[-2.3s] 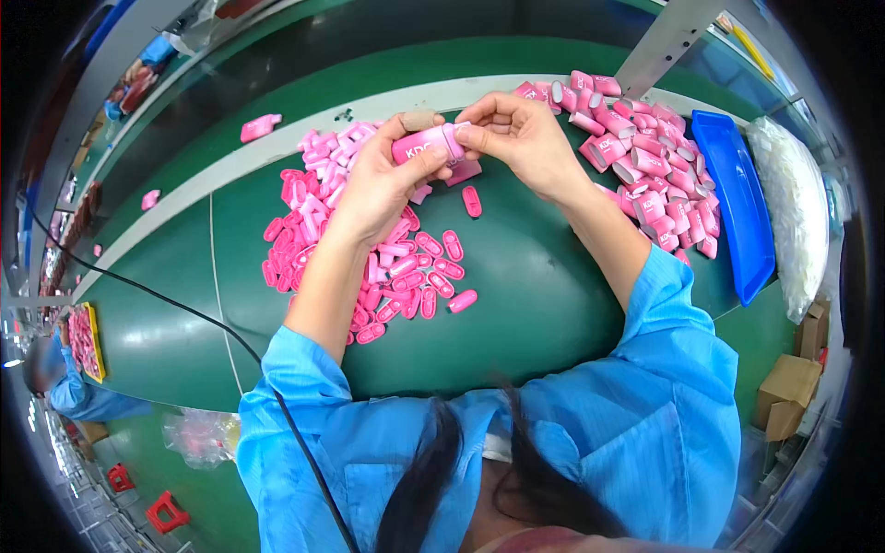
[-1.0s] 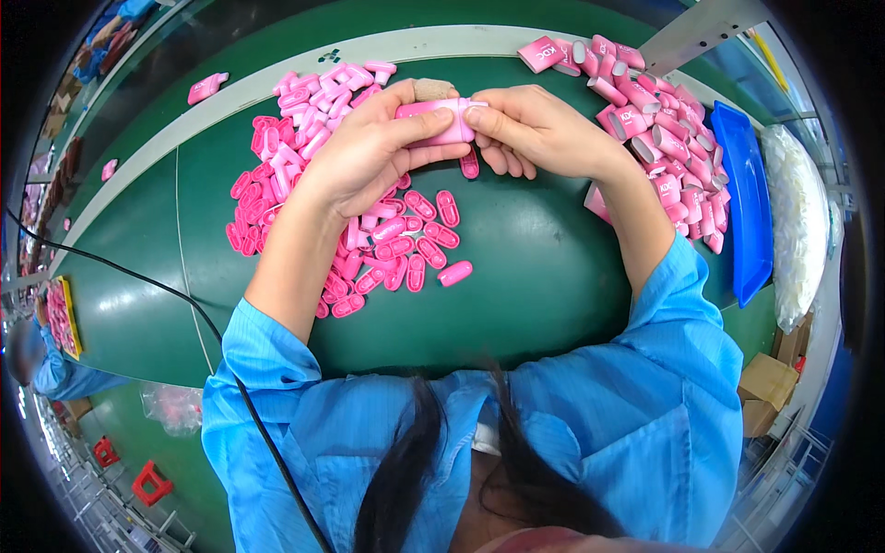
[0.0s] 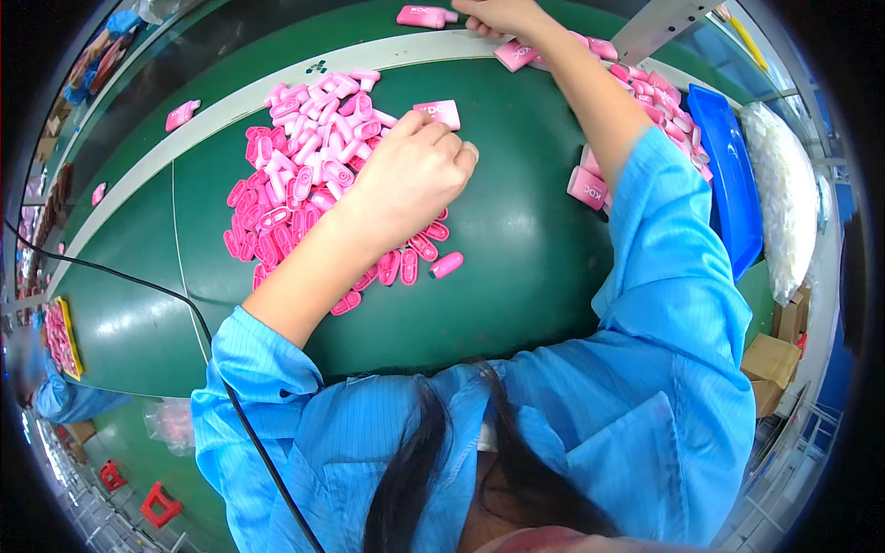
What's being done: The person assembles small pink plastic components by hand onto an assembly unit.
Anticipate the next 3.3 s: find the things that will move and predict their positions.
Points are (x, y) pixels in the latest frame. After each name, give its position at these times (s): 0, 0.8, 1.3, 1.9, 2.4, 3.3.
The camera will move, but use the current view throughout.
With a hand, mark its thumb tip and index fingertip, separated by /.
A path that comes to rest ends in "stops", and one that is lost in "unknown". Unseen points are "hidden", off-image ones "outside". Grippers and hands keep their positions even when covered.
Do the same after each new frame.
pink KDC device shell: (516, 54) (466, 72) (422, 113) (410, 121) (413, 121) (420, 130)
dark pink oval end cap: hidden (374, 130) (371, 126) (385, 133) (385, 135) (388, 145)
left hand: (447, 167)/(465, 152) (380, 102)/(409, 98) (353, 97)/(385, 88) (362, 105)/(405, 95) (364, 109)/(401, 98) (338, 112)/(410, 109)
right hand: (458, 4)/(469, 20) (456, 83)/(461, 85) (415, 134)/(411, 108) (411, 136)/(410, 109) (411, 136)/(408, 112) (411, 144)/(405, 121)

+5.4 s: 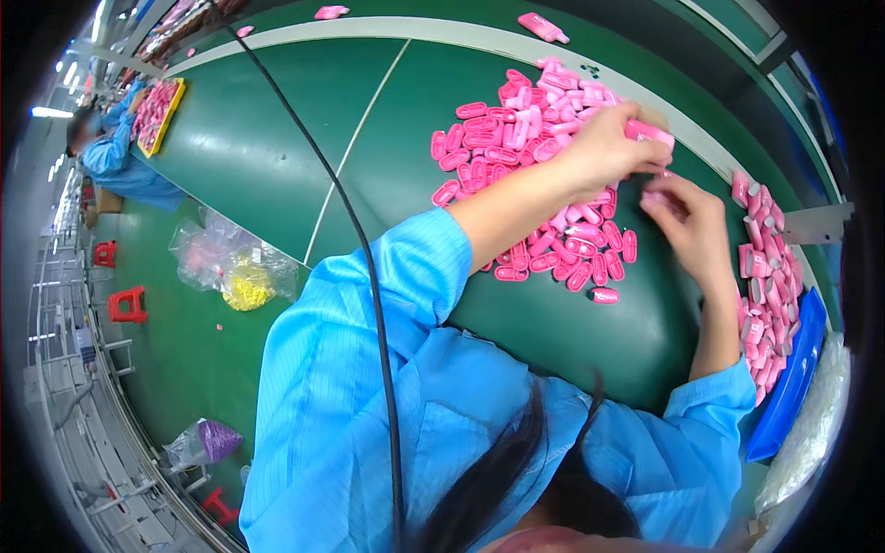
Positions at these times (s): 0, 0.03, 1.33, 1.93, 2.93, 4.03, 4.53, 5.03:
pink KDC device shell: (649, 135) (652, 142) (729, 193) (727, 204) (719, 142) (745, 168) stops
pink KDC device shell: hidden hidden hidden hidden (701, 202) (708, 207) (721, 209) (705, 194)
dark pink oval end cap: hidden hidden hidden hidden hidden hidden (693, 212) (688, 177)
light pink mouthpiece cap: (654, 198) (666, 189) (707, 189) (703, 200) (717, 143) hidden hidden hidden
left hand: (668, 153)/(664, 130) (671, 160)/(667, 135) (706, 193)/(697, 167) (702, 200)/(693, 178) (685, 163)/(695, 139) (683, 208)/(693, 204) (690, 216)/(694, 199) (693, 161)/(697, 170)
right hand: (653, 202)/(654, 188) (664, 201)/(665, 192) (712, 192)/(704, 196) (705, 200)/(696, 215) (717, 143)/(713, 156) (705, 212)/(710, 200) (720, 213)/(714, 199) (720, 198)/(700, 193)

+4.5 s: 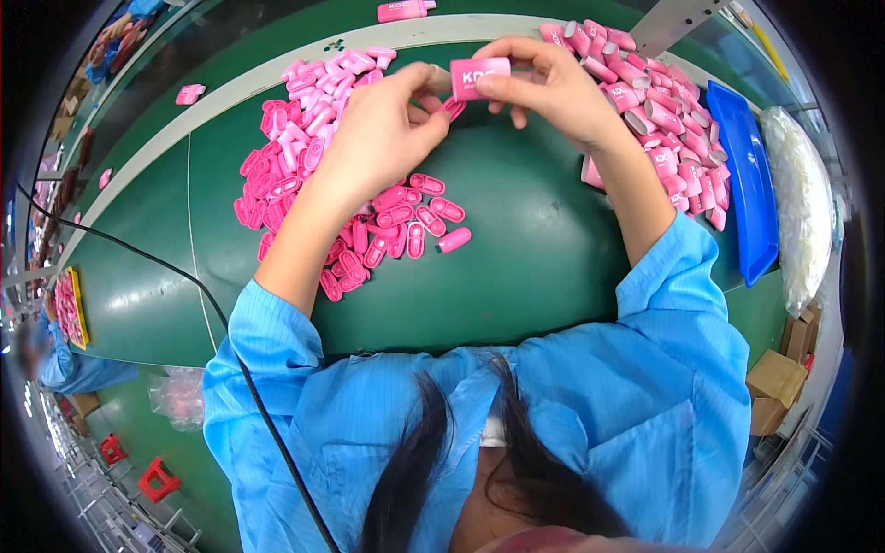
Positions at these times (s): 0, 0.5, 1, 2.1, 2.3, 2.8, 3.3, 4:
pink KDC device shell: (480, 77) (442, 78) (453, 97) (446, 105) (448, 107) (446, 101) (431, 133) (398, 72)
dark pink oval end cap: (452, 108) (416, 77) (421, 103) (420, 108) (423, 110) (417, 103) hidden hidden
left hand: (447, 116)/(446, 93) (404, 56)/(427, 58) (413, 74)/(438, 59) (382, 64)/(431, 65) (380, 68)/(428, 67) (341, 37)/(432, 54) (380, 52)/(420, 63) (400, 55)/(409, 45)
right hand: (479, 83)/(473, 72) (462, 67)/(440, 82) (453, 104)/(455, 89) (448, 113)/(458, 99) (447, 113)/(452, 109) (453, 102)/(441, 95) (429, 137)/(429, 134) (496, 80)/(503, 66)

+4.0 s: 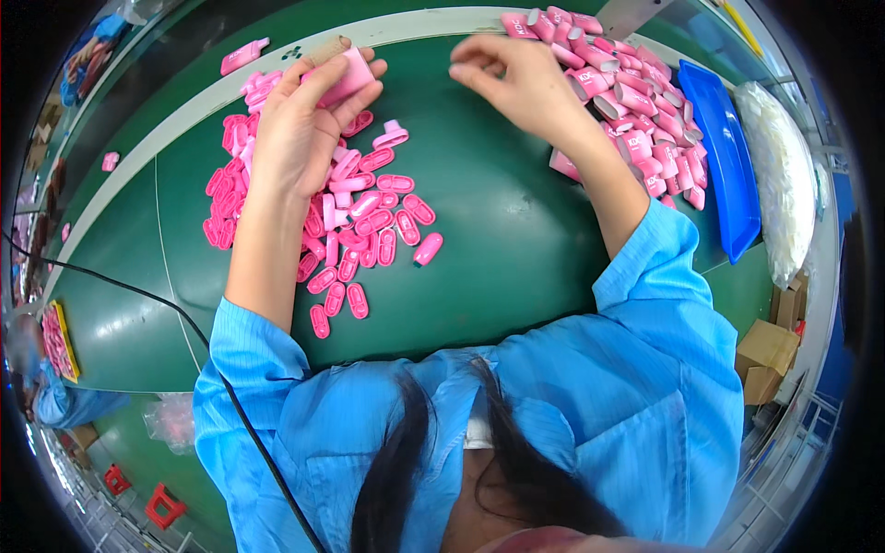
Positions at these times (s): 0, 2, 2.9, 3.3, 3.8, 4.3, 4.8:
pink KDC device shell: (343, 76) (357, 94) (344, 102) (377, 2) outside outside outside
pink KDC device shell: hidden hidden hidden (519, 157) (548, 134) (452, 53) (418, 49)
dark pink oval end cap: hidden hidden hidden hidden hidden (413, 105) (377, 72)
light pink mouthpiece cap: (391, 134) (403, 83) (386, 89) outside hidden hidden hidden
left hand: (343, 57)/(355, 45) (390, 89)/(379, 65) (290, 53)/(352, 55) (310, 83)/(319, 59) (367, 171)/(374, 147) (421, 121)/(412, 89) (378, 72)/(377, 52)
right hand: (451, 73)/(459, 58) (406, 84)/(407, 86) (385, 88)/(397, 94) outside/(414, 7) (527, 136)/(526, 109) (437, 91)/(447, 77) (424, 65)/(419, 55)

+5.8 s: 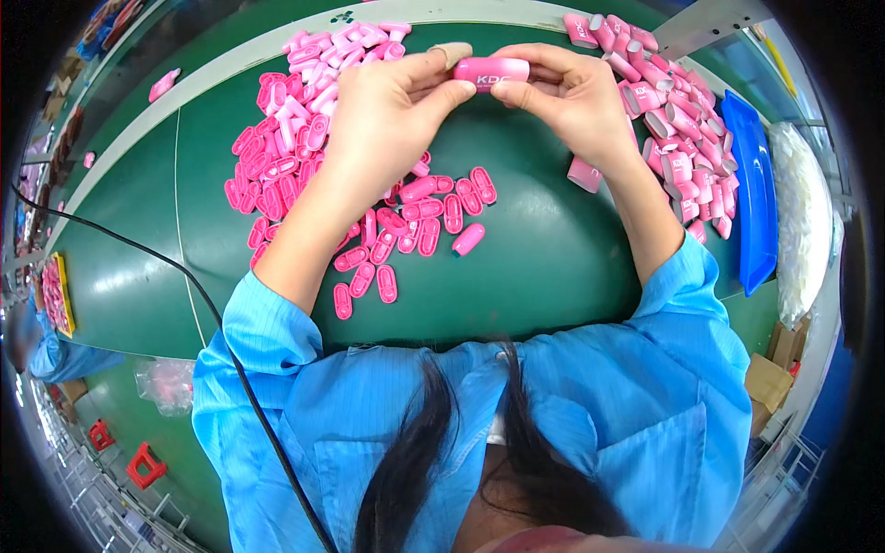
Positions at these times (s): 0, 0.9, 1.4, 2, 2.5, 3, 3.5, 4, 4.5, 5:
pink KDC device shell: (492, 75) (349, 80) (365, 71) (469, 70) (464, 75) (471, 89) (451, 82) (451, 95) (442, 101) outside
light pink mouthpiece cap: hidden (394, 179) (427, 164) (506, 57) (518, 70) (503, 88) (495, 83) (494, 93) (486, 99) outside
left hand: (467, 93)/(459, 61) (355, 28)/(382, 23) (369, 28)/(392, 16) (485, 70)/(484, 44) (483, 73)/(485, 48) (500, 94)/(491, 63) (481, 72)/(481, 57) (475, 67)/(484, 69) (463, 74)/(464, 59) (422, 90)/(418, 67)
right hand: (499, 90)/(494, 63) (436, 164)/(437, 147) (438, 173)/(425, 155) (513, 59)/(502, 42) (530, 61)/(517, 51) (515, 83)/(505, 72) (504, 80)/(499, 72) (497, 93)/(490, 83) (488, 97)/(481, 82) outside

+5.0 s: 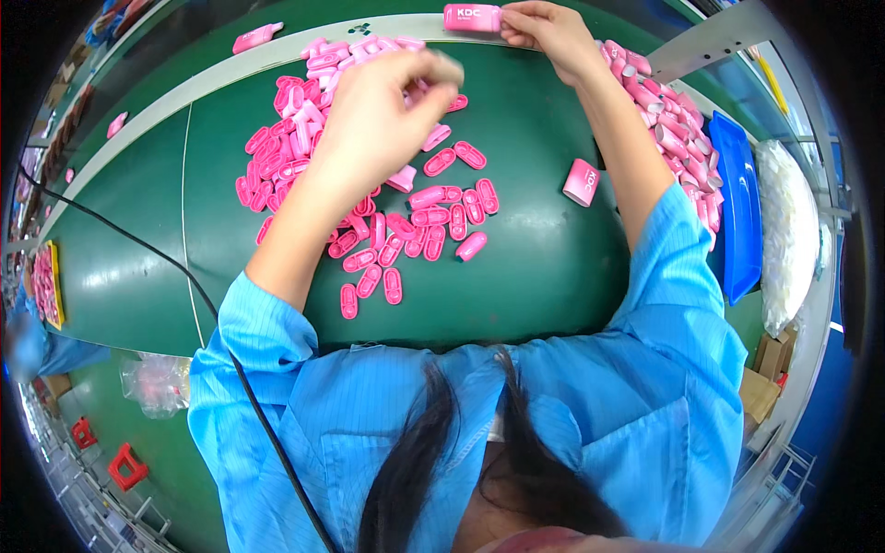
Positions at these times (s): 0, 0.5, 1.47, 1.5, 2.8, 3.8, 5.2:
pink KDC device shell: (472, 18) (476, 11) outside stops
pink KDC device shell: (581, 181) (584, 182) (527, 68) (530, 69) (533, 91) (531, 81) (463, 90)
dark pink oval end cap: hidden (466, 154) (484, 96) (480, 96) (458, 53) (504, 75) hidden
left hand: (443, 100)/(439, 79) (454, 154)/(463, 131) (489, 96)/(499, 70) (486, 92)/(496, 66) (467, 59)/(469, 47) (515, 88)/(505, 61) (482, 73)/(483, 60)
right hand: (503, 10)/(497, 15) (584, 169)/(619, 181) (544, 65)/(521, 70) (542, 68)/(524, 69) (541, 85)/(553, 68) (546, 86)/(533, 69) (481, 100)/(490, 76)

